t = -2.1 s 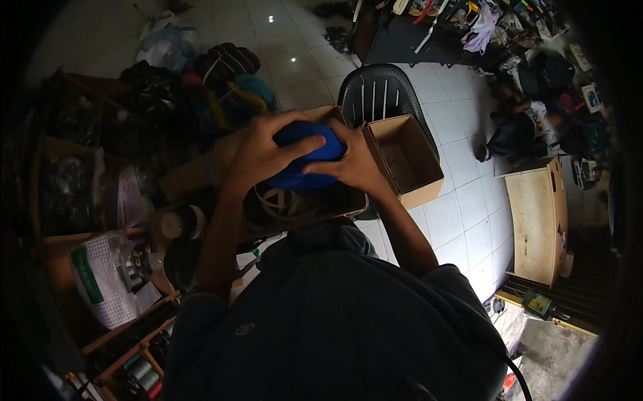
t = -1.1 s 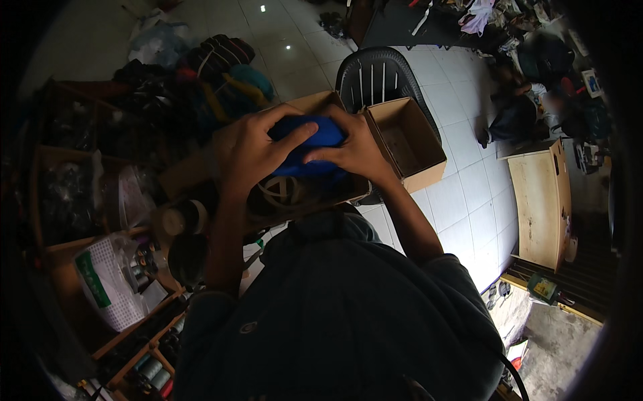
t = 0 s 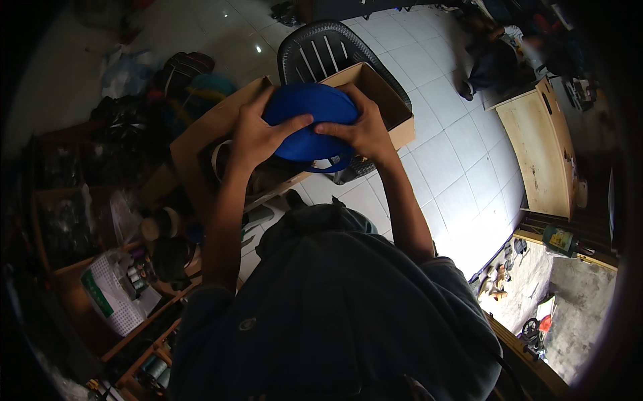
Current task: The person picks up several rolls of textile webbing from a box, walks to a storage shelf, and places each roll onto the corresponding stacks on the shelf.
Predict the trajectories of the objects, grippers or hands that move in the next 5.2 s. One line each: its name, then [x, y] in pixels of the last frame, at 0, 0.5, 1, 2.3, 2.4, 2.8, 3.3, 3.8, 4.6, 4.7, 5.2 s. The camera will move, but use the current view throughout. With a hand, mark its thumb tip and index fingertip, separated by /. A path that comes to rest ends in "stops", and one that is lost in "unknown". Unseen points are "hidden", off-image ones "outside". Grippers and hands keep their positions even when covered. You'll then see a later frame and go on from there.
bright blue webbing roll: [309, 122] [356, 141] [351, 133] [301, 119] [304, 121] [313, 142] [305, 144] [283, 148] [265, 134] [273, 135] [292, 149]
gray webbing roll: hidden hidden hidden hidden hidden hidden hidden [224, 149] [260, 153] [266, 157] [292, 168]
left hand: [312, 120]/[297, 91] [350, 150]/[340, 115] [355, 130]/[340, 108] [271, 121]/[280, 120] [272, 126]/[281, 125] [265, 133]/[260, 130] [261, 126]/[254, 122] [216, 163]/[212, 151] [244, 146]/[240, 141] [246, 145]/[247, 141] [290, 120]/[286, 119]
right hand: [316, 132]/[327, 97] [360, 147]/[371, 115] [360, 136]/[369, 110] [320, 109]/[329, 113] [322, 110]/[328, 114] [323, 124]/[324, 127] [316, 126]/[320, 131] [288, 134]/[301, 135] [273, 141]/[277, 138] [277, 147]/[283, 140] [307, 151]/[308, 153]

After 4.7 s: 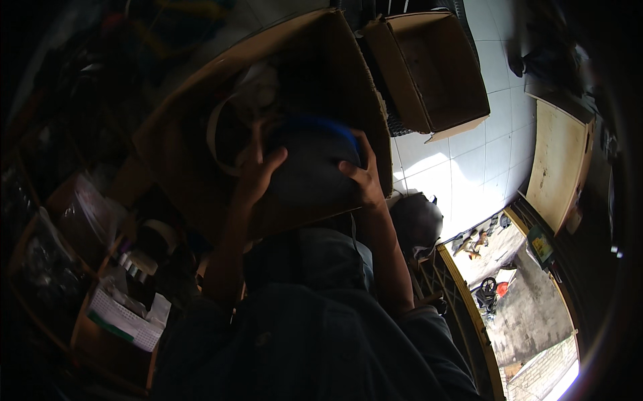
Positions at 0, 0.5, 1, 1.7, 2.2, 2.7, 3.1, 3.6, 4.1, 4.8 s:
bright blue webbing roll: [327, 128] [353, 150] [341, 149] [364, 158] [421, 201] [471, 225] [508, 234] hidden hidden hidden
gray webbing roll: [313, 168] [352, 190] [346, 189] [369, 200] [425, 232] [456, 248] [487, 250] [544, 231] [577, 187] hidden
navy webbing roll: hidden hidden hidden [198, 109] hidden hidden [598, 256] [572, 203] [590, 165] hidden
left hand: [275, 140]/[269, 117] [327, 60]/[318, 53] [325, 67]/[314, 56] [169, 137]/[160, 113] unknown
right hand: [341, 167]/[341, 133] [388, 182]/[372, 154] [382, 181]/[365, 149] [409, 193]/[380, 154] [458, 232]/[441, 192] [482, 254]/[471, 227] [499, 263]/[495, 242] [548, 250]/[544, 233] [582, 202]/[578, 188] unknown

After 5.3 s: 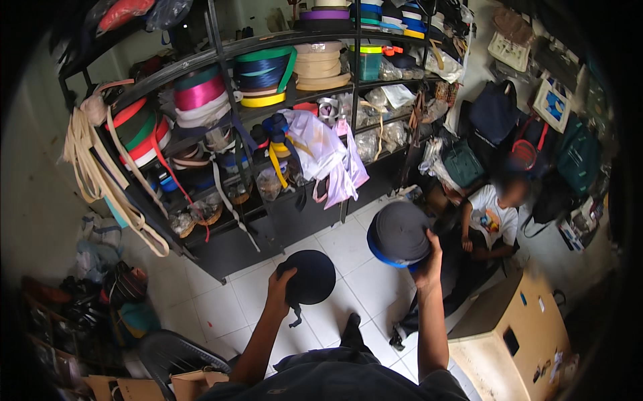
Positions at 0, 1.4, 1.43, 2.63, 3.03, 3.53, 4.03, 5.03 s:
bright blue webbing roll: [390, 255] outside outside outside outside outside hidden hidden
gray webbing roll: [402, 230] outside outside outside outside outside hidden hidden
navy webbing roll: [307, 277] [307, 170] [306, 170] [315, 169] [329, 148] [337, 150] [319, 87] [342, 79]
left hand: [293, 267]/[296, 262] [298, 163]/[298, 166] [298, 164]/[297, 166] [308, 163]/[306, 165] [319, 143]/[317, 146] [328, 146]/[324, 148] [310, 93]/[301, 93] [337, 76]/[326, 74]
right hand: [430, 228]/[415, 222] outside outside outside outside outside [330, 71]/[319, 62] [343, 75]/[334, 69]

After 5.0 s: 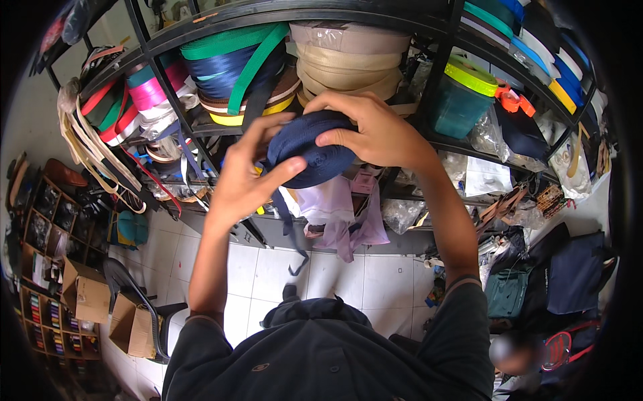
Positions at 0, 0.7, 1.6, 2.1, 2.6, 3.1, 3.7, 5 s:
navy webbing roll: [312, 150] [328, 149] [375, 65] [376, 81] [343, 92] [341, 51] [364, 72] [352, 83]
left hand: [288, 145]/[282, 123] [330, 139]/[325, 121] [356, 71]/[335, 48] [371, 71]/[355, 33] [344, 89]/[340, 41] [320, 36]/[286, 14] [315, 53]/[320, 33] [312, 58]/[304, 38]
right hand: [323, 139]/[314, 113] [342, 156]/[342, 125] [395, 59]/[398, 50] [377, 56]/[381, 40] [372, 74]/[379, 44] [374, 63]/[383, 43] [396, 58]/[397, 41] [407, 107]/[398, 101]

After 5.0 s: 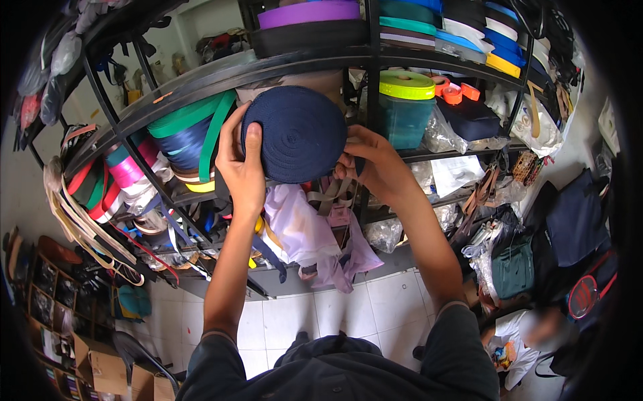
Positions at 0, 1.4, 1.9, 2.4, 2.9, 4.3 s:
navy webbing roll: [293, 134] outside outside outside outside hidden
left hand: [254, 123]/[245, 105] outside outside outside outside outside
right hand: [346, 141]/[338, 137] outside outside outside outside [231, 325]/[226, 315]

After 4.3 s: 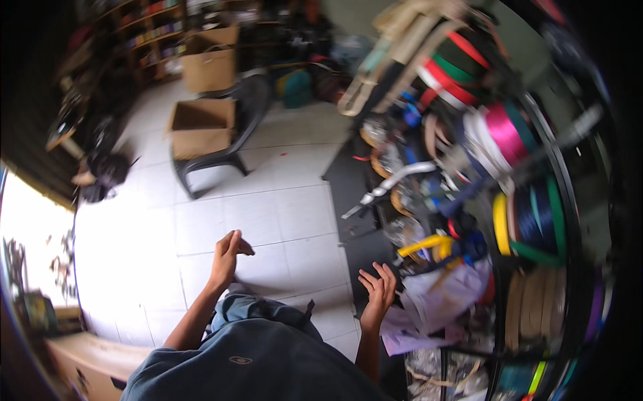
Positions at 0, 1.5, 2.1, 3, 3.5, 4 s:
olive green webbing roll: hidden hidden hidden [197, 61] [201, 94] [205, 82]
left hand: [237, 231]/[247, 246] [83, 150]/[83, 151] [107, 81]/[107, 80] [176, 43]/[177, 44] [194, 51]/[194, 51] [191, 55]/[193, 55]
right hand: [382, 279]/[385, 265] [111, 107]/[112, 109] [143, 74]/[144, 74] [190, 65]/[194, 64] [187, 97]/[189, 98] [191, 85]/[193, 86]

